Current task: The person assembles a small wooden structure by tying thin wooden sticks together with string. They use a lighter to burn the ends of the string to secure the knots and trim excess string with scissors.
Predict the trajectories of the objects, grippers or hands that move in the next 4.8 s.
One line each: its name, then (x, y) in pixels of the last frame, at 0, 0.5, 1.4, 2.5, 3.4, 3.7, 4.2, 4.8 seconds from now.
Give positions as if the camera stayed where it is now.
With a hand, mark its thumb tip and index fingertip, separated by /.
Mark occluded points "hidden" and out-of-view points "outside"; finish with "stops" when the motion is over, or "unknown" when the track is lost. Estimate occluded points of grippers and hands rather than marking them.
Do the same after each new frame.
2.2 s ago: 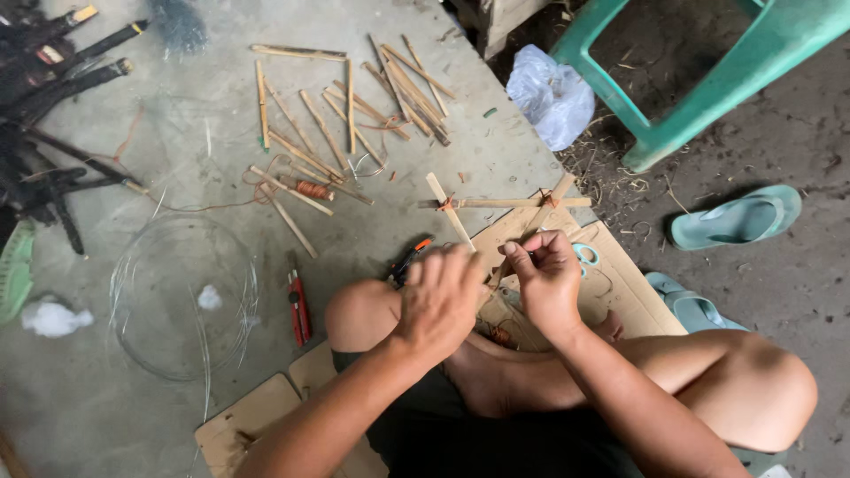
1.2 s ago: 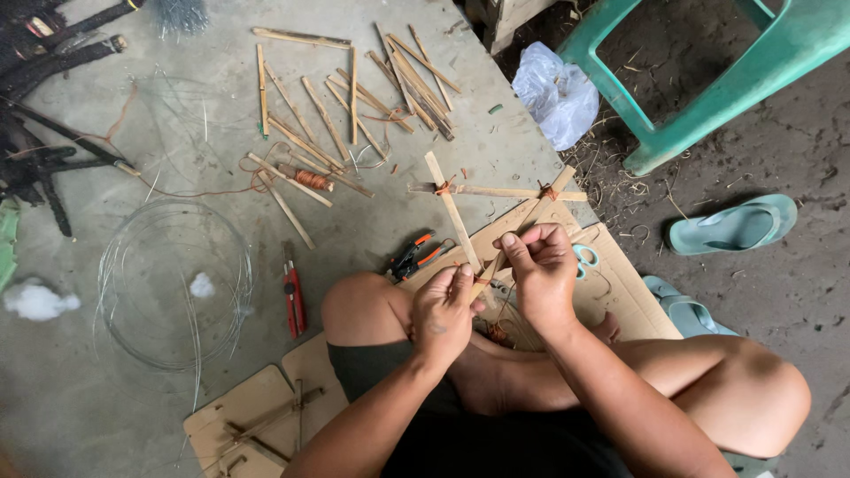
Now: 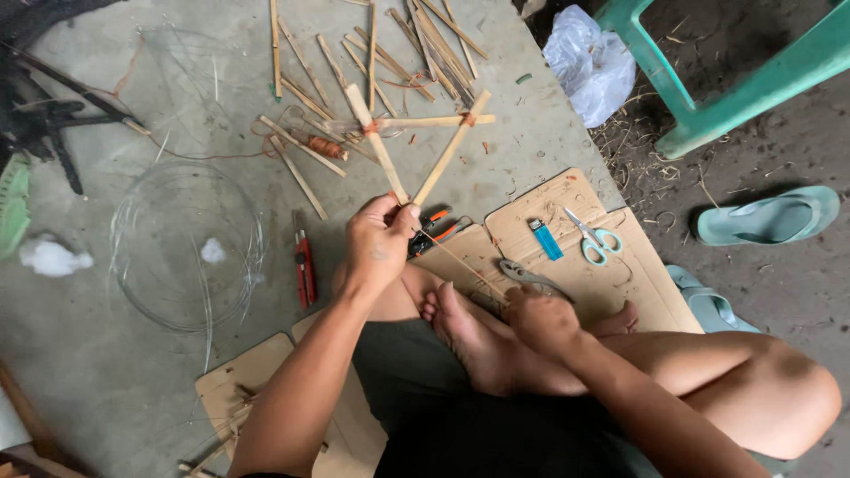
triangular wooden stick frame: (418, 150) (446, 152) (510, 192) (481, 171) (521, 170) (501, 162) (429, 109) (454, 110)
wooden dowel spool of orange string: hidden hidden (514, 204) hidden (584, 220) (631, 227) (647, 250) (527, 230)
left hand: (414, 206)/(416, 207) (422, 200)/(420, 190) (496, 251)/(491, 252) (464, 232)/(469, 234) (490, 244)/(500, 248) (473, 239)/(487, 240) (429, 197)/(445, 195) (459, 202)/(468, 192)
right hand: (510, 313)/(514, 299) (505, 301)/(510, 280) (512, 227)/(525, 207) (477, 214)/(494, 193) (568, 212)/(568, 223) (650, 208)/(653, 213) (611, 236)/(610, 230) (511, 222)/(513, 219)

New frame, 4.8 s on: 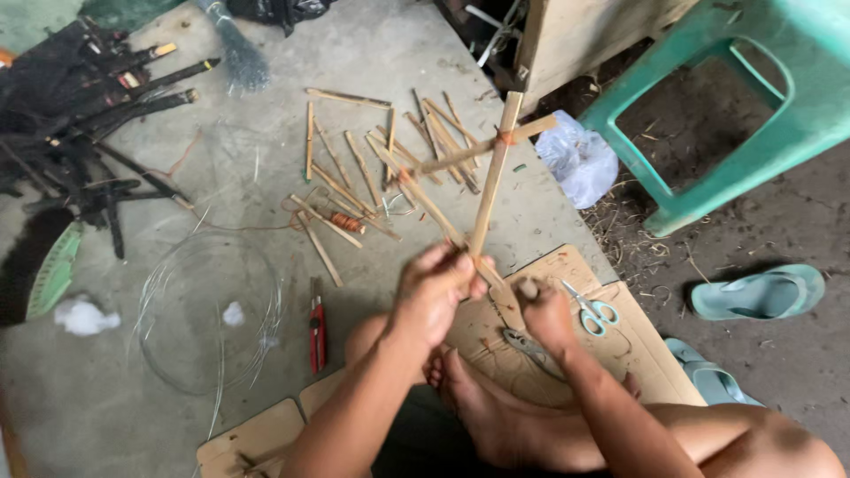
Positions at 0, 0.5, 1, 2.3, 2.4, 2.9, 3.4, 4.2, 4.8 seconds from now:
triangular wooden stick frame: (465, 186) (442, 173) (513, 214) (529, 191) (532, 198) (593, 277) (567, 268) (557, 266) (552, 268)
wooden dowel spool of orange string: (531, 292) (530, 331) (572, 267) (484, 400) (502, 420) (735, 263) (658, 241) (577, 275) (572, 286)
left hand: (469, 261)/(477, 253) (440, 222)/(448, 227) (497, 272)/(501, 266) (502, 232)/(503, 229) (498, 233)/(498, 230) (543, 306)/(539, 291) (539, 307)/(537, 304) (535, 302)/(526, 295) (532, 299)/(529, 300)
right hand: (517, 286)/(519, 284) (529, 330)/(528, 312) (568, 269)/(570, 256) (495, 399)/(488, 392) (501, 418)/(489, 403) (705, 232)/(693, 234) (638, 251)/(643, 224) (558, 277)/(564, 261) (530, 305)/(570, 274)

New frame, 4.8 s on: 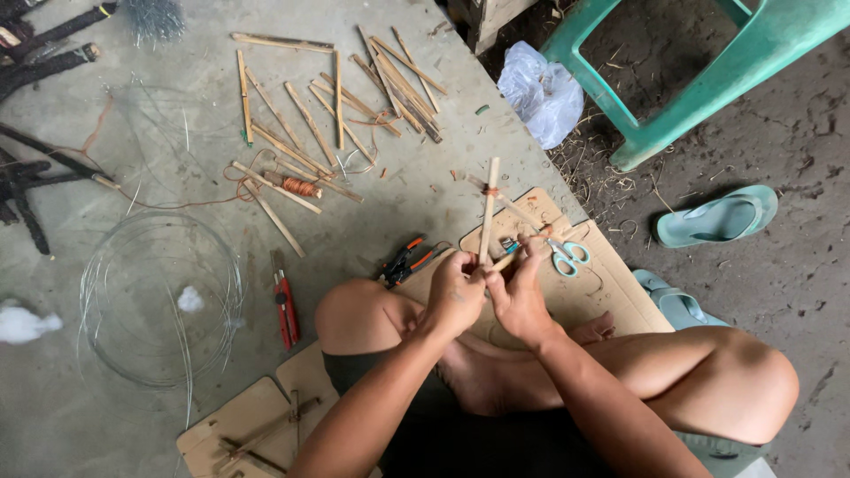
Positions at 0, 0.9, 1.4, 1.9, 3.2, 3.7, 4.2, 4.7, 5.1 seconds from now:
triangular wooden stick frame: (507, 231) (451, 183) (467, 176) (428, 155) (506, 227) (497, 223) (501, 223) (536, 241) (523, 219)
wooden dowel spool of orange string: (529, 247) (526, 253) (504, 262) (488, 283) (553, 215) (612, 192) (507, 237) (532, 252) (510, 228)
left hand: (490, 265)/(486, 266) (439, 240)/(442, 237) (448, 231)/(449, 228) (426, 216)/(427, 215) (480, 276)/(476, 262) (475, 268)/(471, 262) (477, 267)/(467, 261) (503, 278)/(497, 271) (498, 259)/(493, 255)
right hand: (488, 272)/(525, 235) (518, 264)/(526, 236) (485, 286)/(472, 277) (476, 290)/(475, 278) (535, 244)/(535, 243) (584, 220)/(575, 179) (497, 247)/(509, 232) (521, 253)/(513, 247) (507, 249)/(534, 212)

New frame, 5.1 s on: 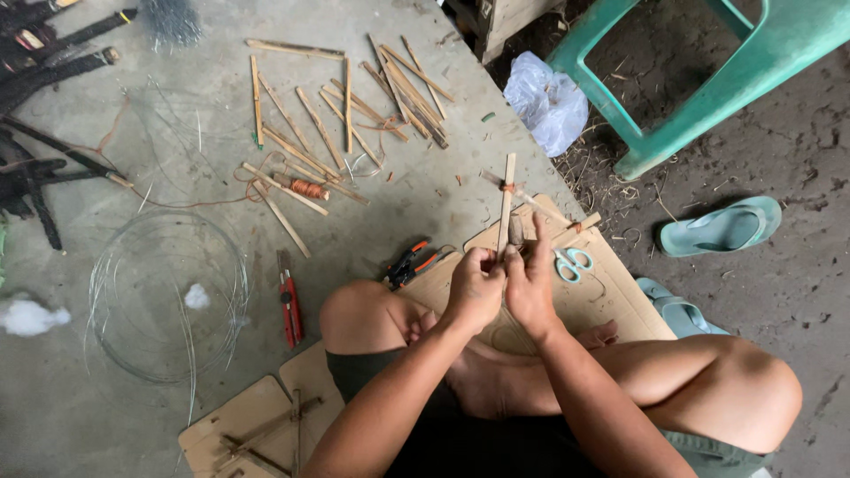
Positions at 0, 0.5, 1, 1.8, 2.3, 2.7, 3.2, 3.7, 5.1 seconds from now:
triangular wooden stick frame: (529, 226) (488, 193) (493, 202) (473, 186) (487, 186) (523, 227) (524, 246) (516, 239) (460, 209)
wooden dowel spool of orange string: (515, 234) (551, 255) (550, 243) (455, 313) (440, 329) (557, 262) (572, 222) (526, 255) (484, 212)
left hand: (503, 265)/(498, 260) (464, 243)/(464, 240) (461, 255)/(464, 256) (458, 231)/(455, 233) (479, 227)/(477, 231) (489, 257)/(488, 251) (502, 291)/(494, 284) (489, 276)/(483, 275) (442, 244)/(439, 248)
right hand: (512, 255)/(539, 219) (529, 266)/(533, 258) (533, 256)/(535, 255) (459, 330)/(457, 316) (452, 337)/(445, 318) (530, 280)/(518, 272) (556, 232)/(550, 237) (511, 264)/(522, 249) (463, 263)/(457, 265)

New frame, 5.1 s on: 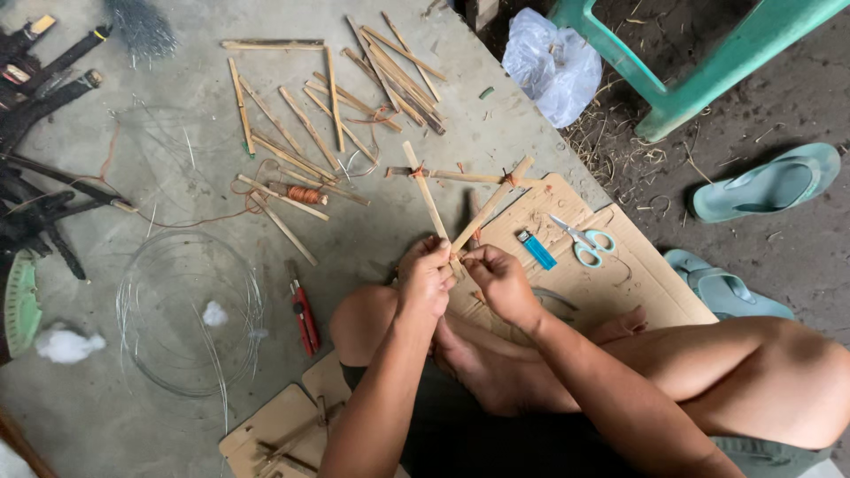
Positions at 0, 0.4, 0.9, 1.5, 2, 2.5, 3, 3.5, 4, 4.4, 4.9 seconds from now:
triangular wooden stick frame: (460, 200) (490, 215) (489, 246) (508, 236) (522, 230) (478, 266) (494, 308) (502, 323) (470, 318) (495, 314) (500, 309)
left hand: (444, 241)/(442, 245) (462, 258)/(461, 257) (485, 283)/(483, 273) (511, 271)/(506, 267) (524, 257)/(526, 251) (529, 276)/(538, 269) (523, 252)/(526, 248) (518, 279)/(517, 277) (481, 279)/(479, 271) (479, 274)/(475, 265) (490, 278)/(485, 275)
right hand: (467, 260)/(462, 262) (473, 275)/(469, 276) (499, 284)/(497, 284) (520, 274)/(517, 268) (540, 285)/(533, 273) (539, 294)/(532, 286) (537, 261)/(536, 258) (543, 281)/(537, 275) (492, 276)/(490, 270) (492, 272)/(489, 273) (502, 273)/(498, 272)

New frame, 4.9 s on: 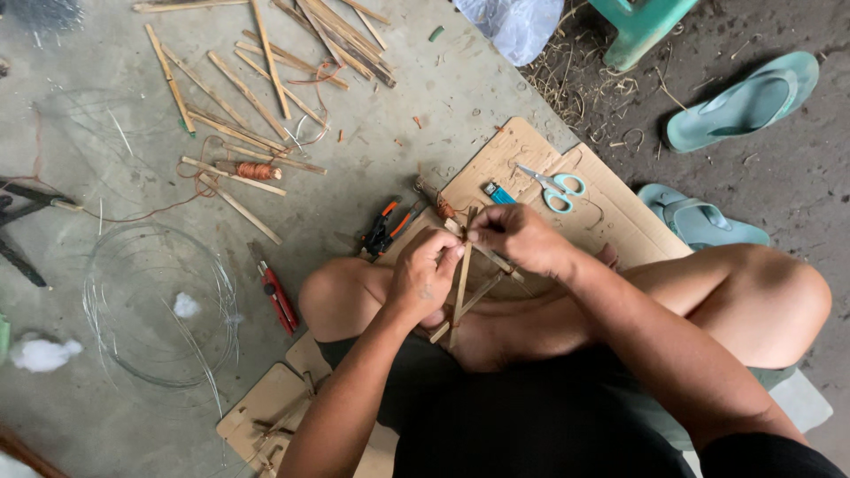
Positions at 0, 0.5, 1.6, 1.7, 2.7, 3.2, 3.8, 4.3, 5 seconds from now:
triangular wooden stick frame: (474, 276) (468, 270) (471, 288) (471, 290) (475, 240) (474, 247) (438, 262) (473, 236) (462, 244)
left hand: (459, 247)/(454, 244) (445, 242)/(444, 244) (450, 244)/(452, 245) (451, 244)/(452, 245) (434, 224)/(435, 232) (446, 239)/(438, 239) (435, 274)/(443, 269) (444, 253)/(445, 252) (457, 265)/(455, 267)
right hand: (474, 237)/(471, 236) (478, 231)/(479, 228) (468, 228)/(495, 242) (468, 227)/(492, 242) (441, 240)/(431, 224) (443, 255)/(437, 250) (445, 294)/(432, 292) (484, 246)/(488, 252) (460, 276)/(463, 276)

